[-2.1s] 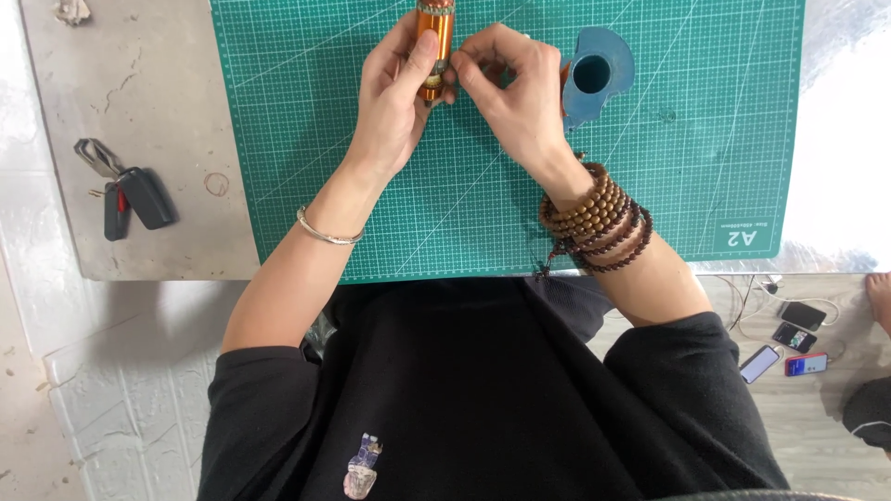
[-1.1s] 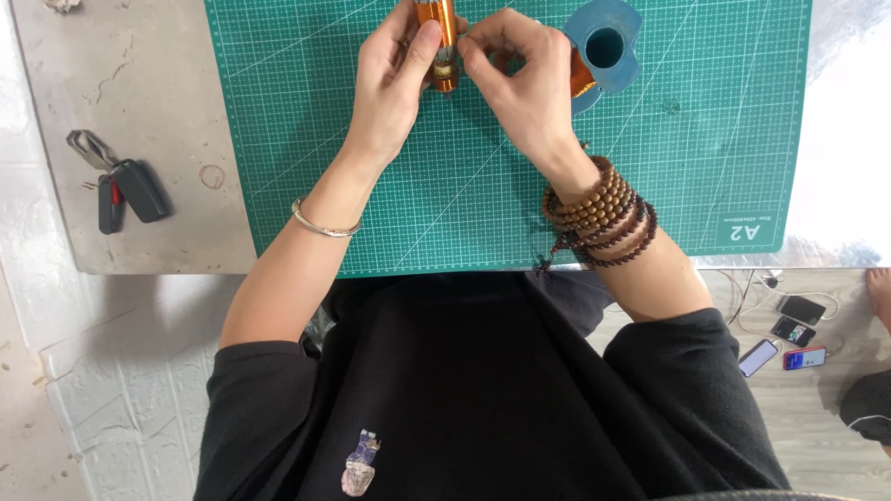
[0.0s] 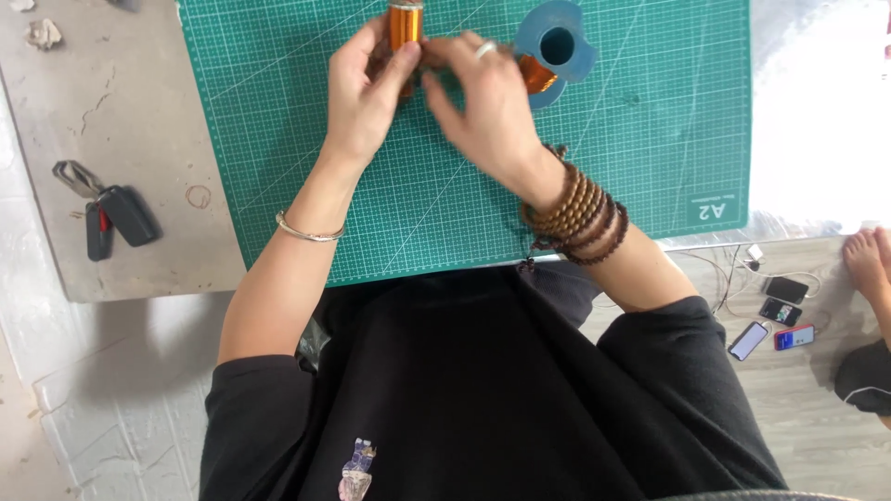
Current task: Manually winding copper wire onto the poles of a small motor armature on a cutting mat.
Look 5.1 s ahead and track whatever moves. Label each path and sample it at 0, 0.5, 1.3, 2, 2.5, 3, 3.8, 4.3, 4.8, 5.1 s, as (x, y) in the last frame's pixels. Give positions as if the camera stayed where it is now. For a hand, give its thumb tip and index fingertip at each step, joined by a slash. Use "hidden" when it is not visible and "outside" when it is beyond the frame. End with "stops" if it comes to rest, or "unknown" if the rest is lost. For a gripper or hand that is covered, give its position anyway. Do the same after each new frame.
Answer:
copper-wound motor armature: (405, 35) (393, 30) (367, 18) (371, 21) (371, 23) (391, 29) (401, 43) stops
blue spool of copper wire: (546, 61) (534, 74) (599, 82) (629, 60) (659, 62) stops
left hand: (417, 43)/(422, 17) (404, 39)/(407, 7) (374, 21)/(386, 1) (378, 21)/(390, 7) (377, 23)/(390, 12) (393, 35)/(408, 8) (404, 66)/(425, 12) (407, 72)/(428, 22) (377, 26)/(425, 34) (376, 24)/(419, 26)
right hand: (430, 73)/(420, 52) (536, 52)/(565, 81) (602, 48)/(622, 65) (642, 56)/(678, 73) (672, 67)/(700, 39) (602, 50)/(575, 58) (419, 55)/(427, 68) (421, 59)/(430, 77) (420, 54)/(425, 71) (420, 53)/(425, 68)

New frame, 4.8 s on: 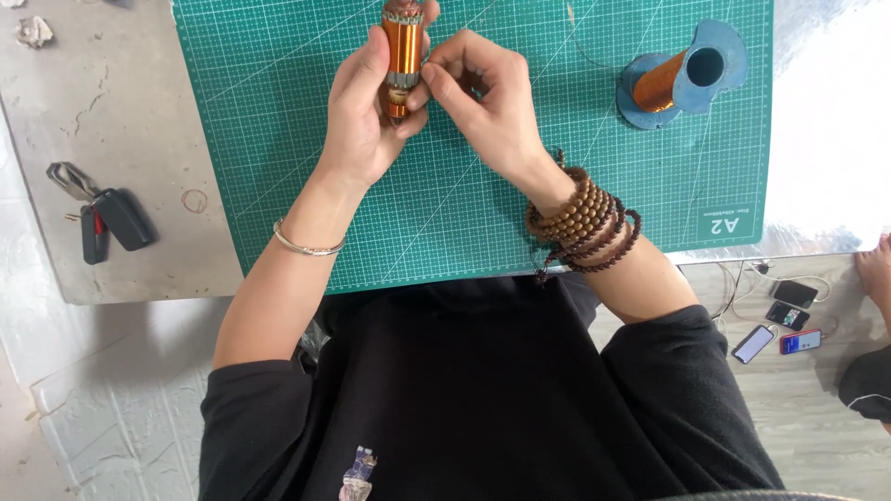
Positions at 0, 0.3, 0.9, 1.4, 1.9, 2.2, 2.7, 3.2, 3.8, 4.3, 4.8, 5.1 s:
left hand: (378, 34)/(429, 41) (376, 32)/(422, 33) (386, 55)/(419, 20) (396, 75)/(419, 28) (400, 60)/(426, 14) (404, 71)/(425, 27) (409, 75)/(429, 16) (386, 35)/(411, 10) (384, 34)/(423, 27) (399, 42)/(421, 17) (394, 41)/(417, 7) (379, 36)/(416, 18)

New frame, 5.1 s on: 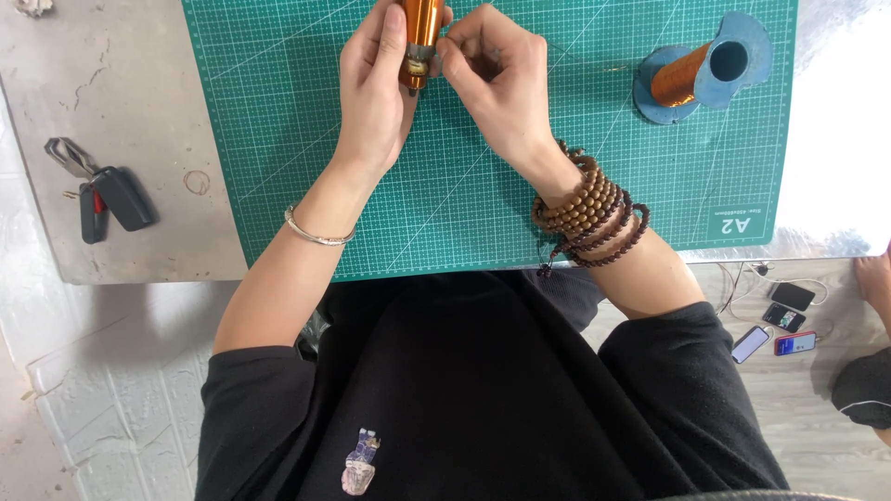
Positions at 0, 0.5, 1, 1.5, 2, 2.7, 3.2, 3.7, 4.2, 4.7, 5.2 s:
left hand: (396, 14)/outside (418, 26)/outside (418, 44)/(449, 2) (420, 42)/(431, 41) (422, 45)/(454, 21) (428, 58)/(443, 35) (404, 20)/(431, 47) (420, 53)/(449, 28) (430, 52)/(445, 39) (405, 51)/(448, 31) (407, 48)/(444, 29)

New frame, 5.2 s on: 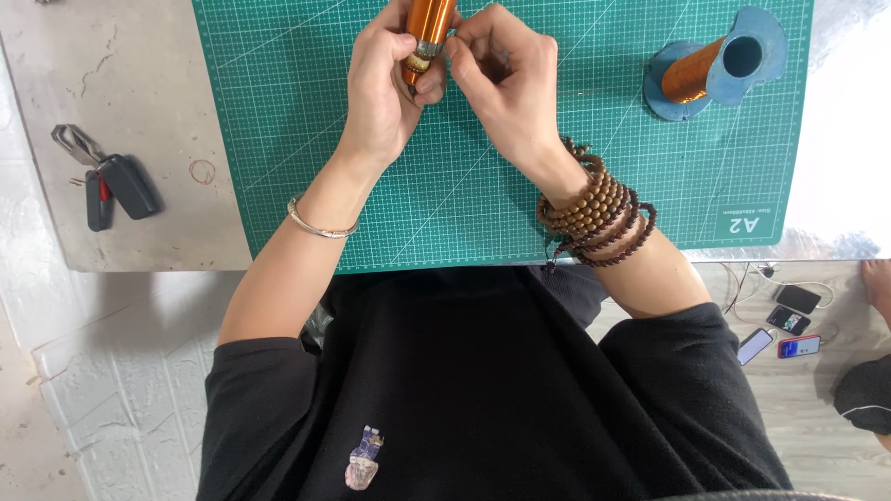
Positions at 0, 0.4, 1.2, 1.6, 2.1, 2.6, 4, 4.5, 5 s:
left hand: (416, 38)/(453, 19) (425, 28)/(454, 21) (431, 43)/outside (432, 18)/outside (416, 11)/outside (426, 41)/outside (434, 49)/outside (436, 54)/(456, 10) (422, 8)/outside
right hand: (451, 39)/(463, 64) (448, 42)/(458, 63) (448, 40)/(457, 62) (449, 38)/(456, 63) (442, 38)/(445, 58) (442, 38)/(448, 58) (446, 42)/(452, 60) (455, 48)/(459, 66) (458, 38)/(460, 57)

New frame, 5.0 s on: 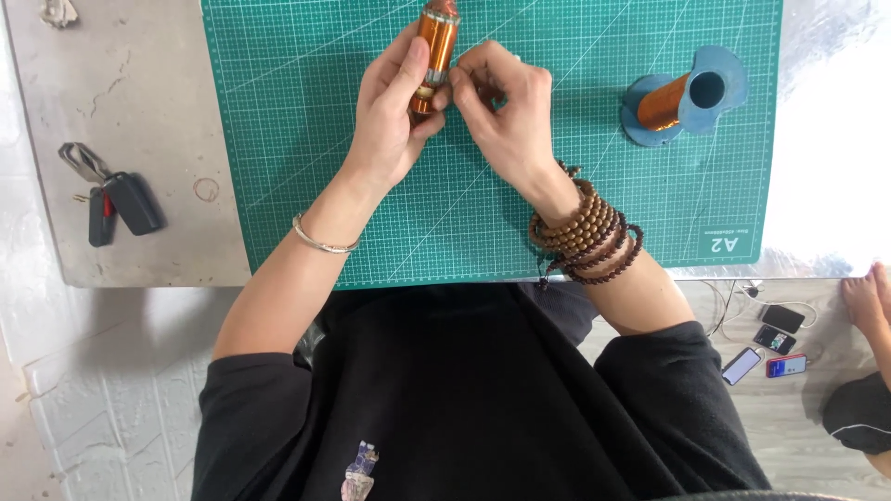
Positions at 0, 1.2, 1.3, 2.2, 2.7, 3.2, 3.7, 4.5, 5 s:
left hand: (425, 44)/(455, 21) (416, 38)/(451, 46) (413, 35)/(449, 53) (428, 53)/(458, 24) (426, 72)/(457, 30) (433, 69)/(455, 19) (425, 49)/(454, 26) (427, 48)/(454, 33) (433, 70)/(458, 38)

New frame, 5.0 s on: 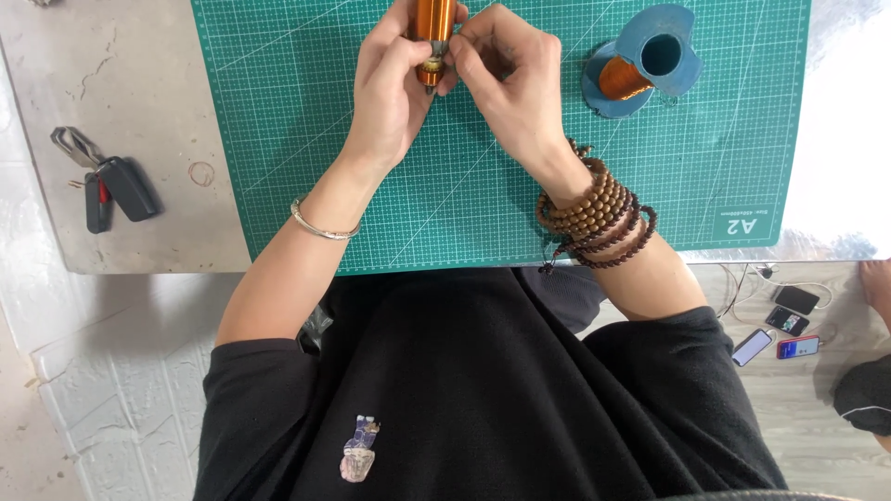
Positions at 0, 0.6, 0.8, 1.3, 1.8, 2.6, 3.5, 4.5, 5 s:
copper-wound motor armature: (434, 28) (433, 30) (438, 29) (438, 30) (433, 33) (432, 42) (431, 47) (435, 27) (434, 28)
left hand: (431, 41)/(458, 4) (433, 25)/(455, 13) (424, 13)/(454, 5) (431, 21)/(446, 35) (432, 36)/(445, 43) (418, 20)/(428, 61) (429, 26)/(426, 52) (432, 32)/(454, 23) (436, 51)/(460, 22)

